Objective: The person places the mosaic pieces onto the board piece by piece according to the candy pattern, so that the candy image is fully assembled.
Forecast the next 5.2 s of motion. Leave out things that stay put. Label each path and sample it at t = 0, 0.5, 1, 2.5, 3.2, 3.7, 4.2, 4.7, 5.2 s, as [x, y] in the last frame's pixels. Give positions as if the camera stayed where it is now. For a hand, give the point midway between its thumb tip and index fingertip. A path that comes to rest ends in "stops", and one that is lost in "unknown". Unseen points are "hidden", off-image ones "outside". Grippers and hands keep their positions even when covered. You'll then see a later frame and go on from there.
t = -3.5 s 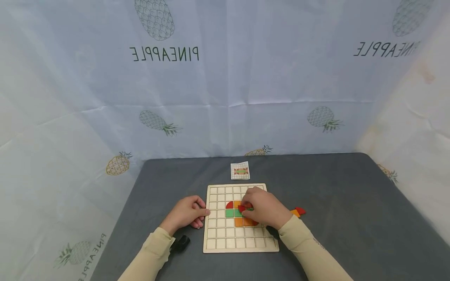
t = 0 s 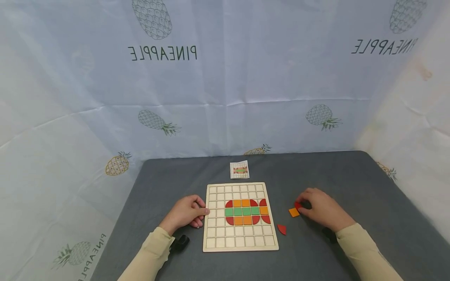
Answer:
red quarter-circle tile: [298, 205] [283, 197] [237, 195] [219, 204] stops
orange square tile: [294, 212] [294, 212] [294, 212] [294, 212] [294, 212] [294, 212] [293, 212] [295, 211] [283, 207]
right hand: [299, 212] [283, 203] [237, 200] [220, 207] [221, 206] [270, 211] [297, 219] [299, 219] [288, 214]

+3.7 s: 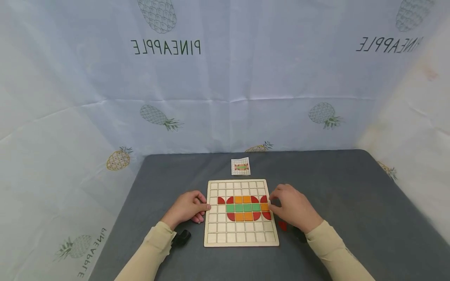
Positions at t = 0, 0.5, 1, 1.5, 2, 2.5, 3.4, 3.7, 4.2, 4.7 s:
orange square tile: [294, 209] [294, 209] [296, 209] [284, 204] [240, 200] [223, 207] stops
right hand: [271, 208] [297, 216] [300, 216] [289, 211] [244, 204] [226, 212] [223, 212] [248, 207] [285, 228] [287, 231]

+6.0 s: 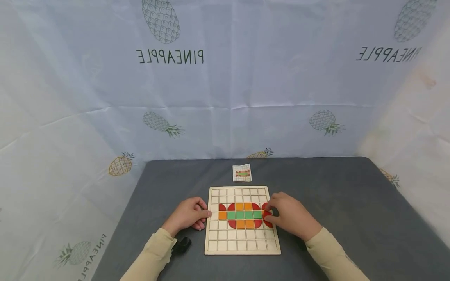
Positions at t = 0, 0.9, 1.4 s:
red quarter-circle tile: [266, 215] [222, 223] [221, 223]
right hand: [267, 221] [221, 227] [222, 227]

